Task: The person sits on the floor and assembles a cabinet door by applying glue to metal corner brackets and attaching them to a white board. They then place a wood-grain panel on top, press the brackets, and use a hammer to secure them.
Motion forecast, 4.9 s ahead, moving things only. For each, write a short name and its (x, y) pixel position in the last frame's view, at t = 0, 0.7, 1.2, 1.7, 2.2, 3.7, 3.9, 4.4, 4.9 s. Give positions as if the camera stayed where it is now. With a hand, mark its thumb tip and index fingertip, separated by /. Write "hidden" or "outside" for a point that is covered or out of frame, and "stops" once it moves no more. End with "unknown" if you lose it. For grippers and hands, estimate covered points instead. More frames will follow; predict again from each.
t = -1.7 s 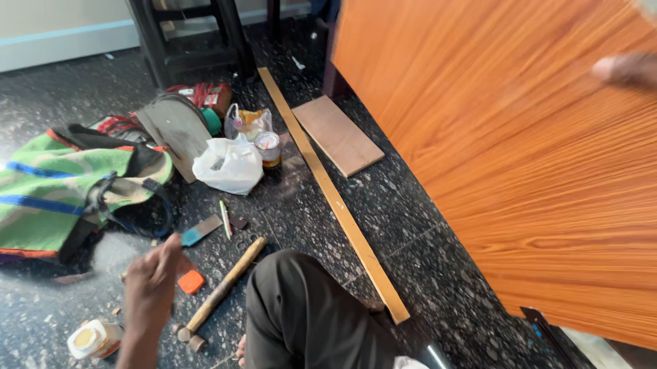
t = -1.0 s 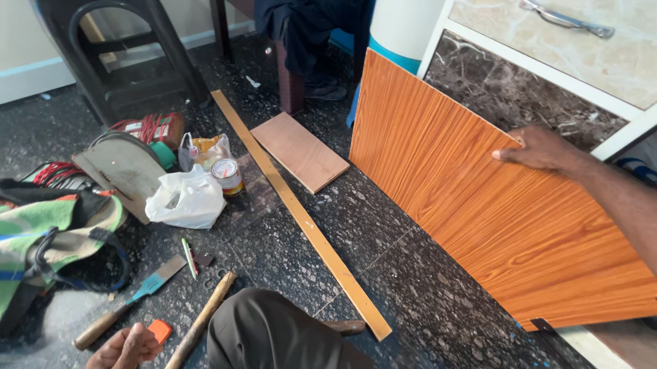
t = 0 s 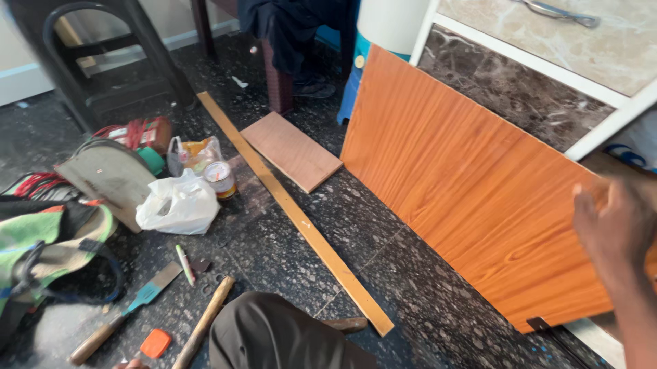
dark metal bracket: hidden (105, 365) (105, 365) (105, 365) (105, 365) (105, 365) (105, 365) outside outside
right hand: (568, 195)/(587, 198) outside outside outside outside outside outside outside outside

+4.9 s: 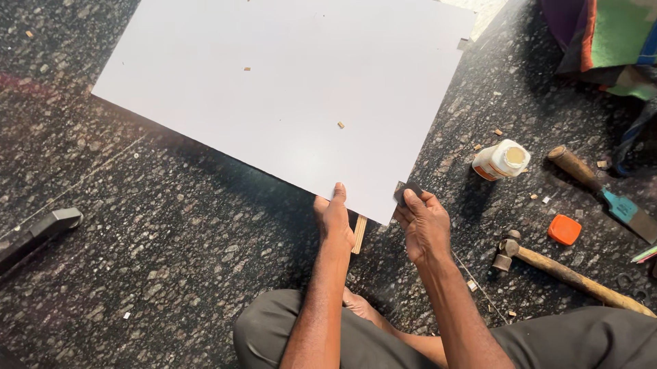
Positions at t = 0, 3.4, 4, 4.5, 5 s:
white notched board: (289, 84) hidden hidden (473, 93) (473, 93)
dark metal bracket: (407, 193) hidden hidden hidden (446, 221)

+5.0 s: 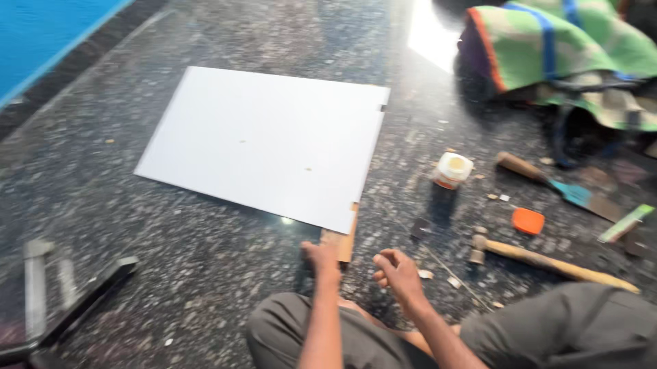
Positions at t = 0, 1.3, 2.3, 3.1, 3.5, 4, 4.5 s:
dark metal bracket: (419, 229) (419, 229) (419, 229) (415, 217) (413, 212) stops
wooden-handled hammer: (547, 263) (547, 263) (547, 263) (504, 231) (478, 230) (474, 226) (478, 232)
left hand: (331, 238)/(312, 242) (344, 236)/(340, 236) (345, 242)/(331, 232) (419, 224)/(405, 211) (418, 215)/(407, 212) stops
right hand: (378, 256)/(381, 250) (376, 180)/(378, 181) (396, 179)/(394, 183) (472, 234)/(453, 211) (446, 219)/(440, 204) stops

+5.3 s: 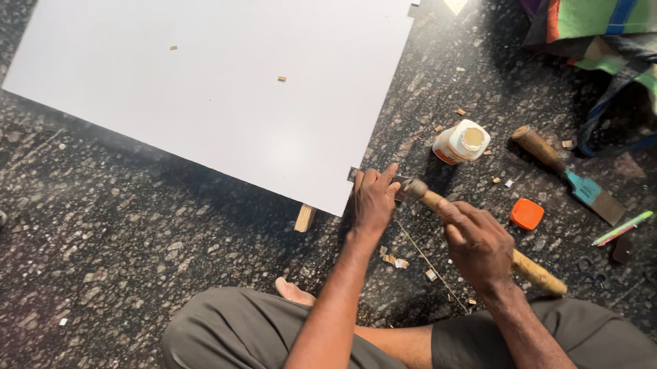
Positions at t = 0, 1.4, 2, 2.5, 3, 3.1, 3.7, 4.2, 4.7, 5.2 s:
dark metal bracket: (400, 188) (399, 182) (403, 184) (403, 185) (404, 184) (405, 187) (399, 223) (367, 181) (359, 180) (359, 174)
wooden-handled hammer: (480, 235) (479, 237) (482, 217) (482, 222) (489, 225) (486, 227) (479, 230) stops
left hand: (399, 186)/(394, 168) (404, 180)/(399, 172) (417, 196)/(393, 183) (410, 192)/(396, 186) (411, 192)/(398, 187) (410, 192)/(397, 185) (406, 240)/(388, 224) (338, 148)/(328, 123) stops
right hand: (448, 222)/(445, 202) (444, 224)/(437, 208) (444, 199)/(444, 183) (445, 203)/(442, 186) (447, 206)/(443, 187) (449, 208)/(446, 187) (423, 212)/(418, 200) (381, 173)/(380, 172) (373, 177)/(376, 171) (364, 171)/(364, 167)

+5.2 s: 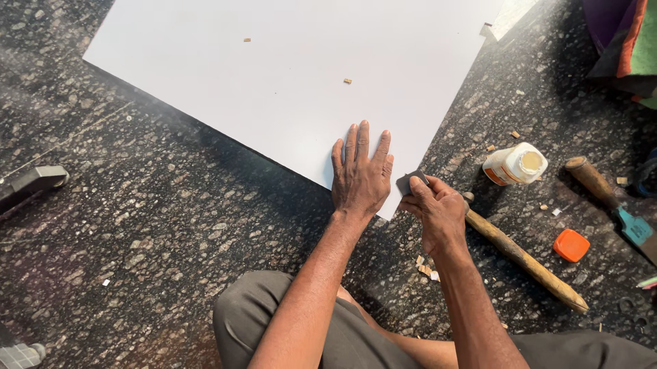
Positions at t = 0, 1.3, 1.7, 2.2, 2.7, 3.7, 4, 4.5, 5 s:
dark metal bracket: (410, 183) (406, 180) (403, 176) (405, 177) (405, 179) (412, 183) (435, 216) (432, 222) (430, 217)
wooden-handled hammer: (518, 254) (518, 254) (518, 254) (518, 254) (518, 254) (518, 254) (518, 254) (514, 251) (542, 281)
left hand: (391, 159)/(385, 135) (391, 161)/(389, 137) (392, 157)/(389, 135) (392, 157)/(390, 135) (392, 159)/(390, 137) (391, 160)/(390, 138) (391, 161)/(390, 140) (433, 246)/(436, 237) (422, 231)/(431, 201)
right hand: (414, 181)/(412, 178) (421, 174)/(414, 179) (420, 166)/(407, 181) (417, 179)/(408, 176) (417, 214)/(418, 189) (416, 178)/(410, 176) (442, 212)/(435, 210) (484, 242)/(501, 220) (494, 264)/(482, 237)

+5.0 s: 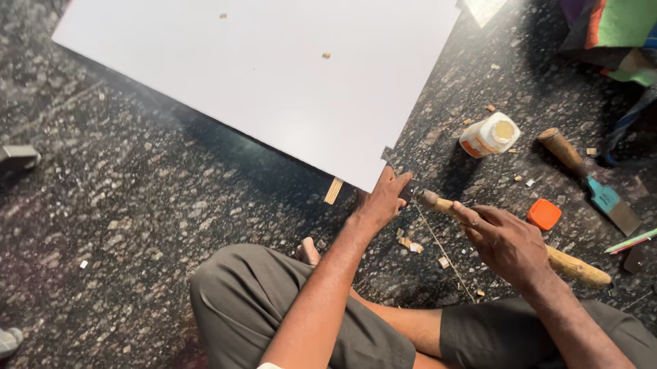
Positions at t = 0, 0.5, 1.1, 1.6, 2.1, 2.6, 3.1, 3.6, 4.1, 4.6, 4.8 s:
dark metal bracket: (409, 191) (409, 189) (409, 189) (409, 189) (430, 201) (397, 162) (388, 157) (384, 152) stops
left hand: (402, 205)/(410, 175) (399, 203)/(412, 174) (399, 205)/(411, 174) (400, 207)/(411, 175) (411, 220)/(426, 190) (374, 134)/(371, 109) (375, 134)/(373, 110) (376, 136)/(377, 115) (369, 133)/(375, 114) (356, 135)/(372, 119) (355, 135)/(370, 121)
right hand: (468, 230)/(456, 204) (455, 229)/(443, 202) (456, 228)/(443, 201) (465, 227)/(460, 200) (458, 192)/(444, 186) (411, 164)/(411, 163) (401, 161)/(404, 157) (400, 151)/(395, 150) (406, 178)/(410, 151) (397, 195)/(396, 167) (391, 197)/(393, 171)

